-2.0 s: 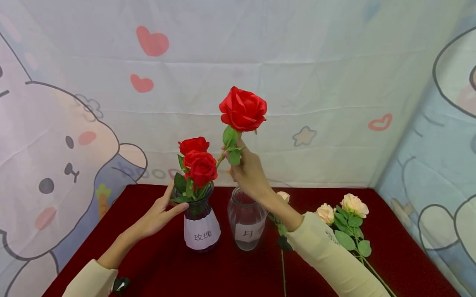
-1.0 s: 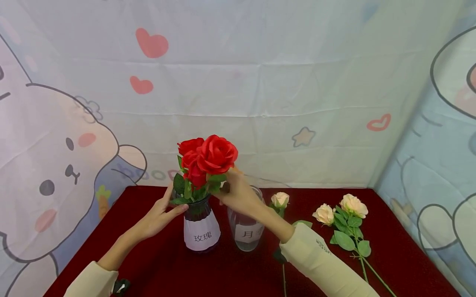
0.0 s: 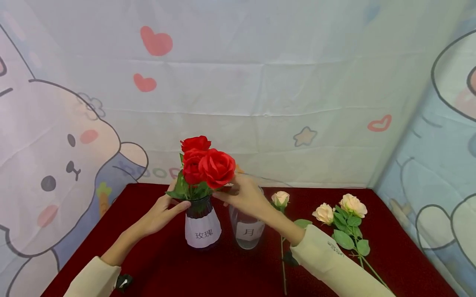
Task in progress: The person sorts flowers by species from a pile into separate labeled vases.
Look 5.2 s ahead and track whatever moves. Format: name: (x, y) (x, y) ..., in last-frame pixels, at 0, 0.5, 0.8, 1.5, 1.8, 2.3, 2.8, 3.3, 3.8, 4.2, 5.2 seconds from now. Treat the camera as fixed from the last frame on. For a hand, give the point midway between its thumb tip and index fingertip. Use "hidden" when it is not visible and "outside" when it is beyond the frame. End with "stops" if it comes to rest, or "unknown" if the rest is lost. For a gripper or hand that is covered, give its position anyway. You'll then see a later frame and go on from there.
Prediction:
peach rose with thin stem: (280, 201) (280, 201) (280, 201) (280, 201) (280, 201) (280, 201) (280, 201) (282, 198) (305, 175) (352, 163) (355, 153)
left hand: (189, 185) (189, 185) (188, 192) (199, 224) (215, 223) (231, 204) (239, 191) (243, 190) stops
right hand: (215, 187) (261, 180) (280, 182) (298, 199) (293, 202) (285, 206) (276, 214) (277, 212) (292, 188) (321, 172) (317, 160)

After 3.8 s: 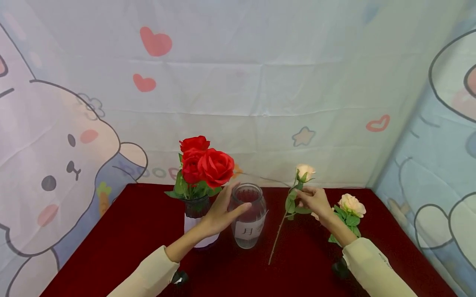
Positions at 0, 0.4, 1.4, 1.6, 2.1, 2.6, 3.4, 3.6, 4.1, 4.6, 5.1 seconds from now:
peach rose with thin stem: (303, 175) (349, 162) (351, 152) (337, 153) (286, 154) (256, 162) (242, 162) stops
large peach rose: (352, 207) (352, 207) (352, 207) (352, 207) (352, 207) (352, 207) (352, 207) (352, 207) (352, 207) (352, 205) (367, 182)
right hand: (291, 188) (319, 172) (315, 160) (301, 164) (266, 172) (247, 183) (272, 178) (298, 185) (341, 216) (345, 223) (351, 202)

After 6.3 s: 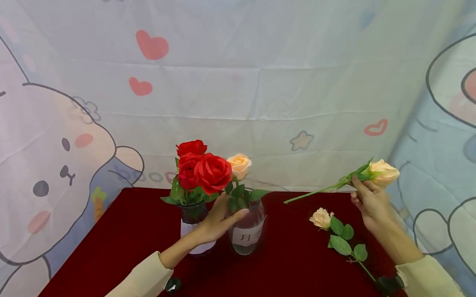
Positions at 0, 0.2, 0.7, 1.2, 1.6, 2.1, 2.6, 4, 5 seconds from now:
large peach rose: (381, 173) (376, 169) (363, 161) (339, 149) (315, 152) (281, 162) (261, 167) stops
left hand: (247, 195) (247, 195) (245, 193) (243, 193) (240, 195) stops
right hand: (345, 175) (339, 171) (326, 169) (305, 170) (285, 177) (259, 185) (247, 188) (318, 189) (331, 232)

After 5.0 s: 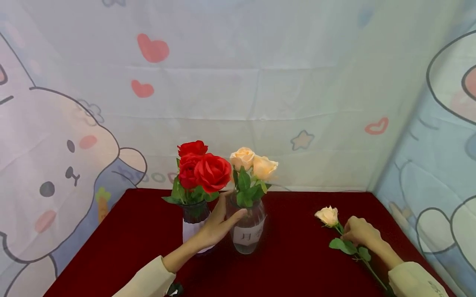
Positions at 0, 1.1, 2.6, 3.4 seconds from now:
peach rose with broad leaves: (328, 217) (362, 187) hidden hidden
right hand: (334, 232) (340, 194) (305, 176) unknown

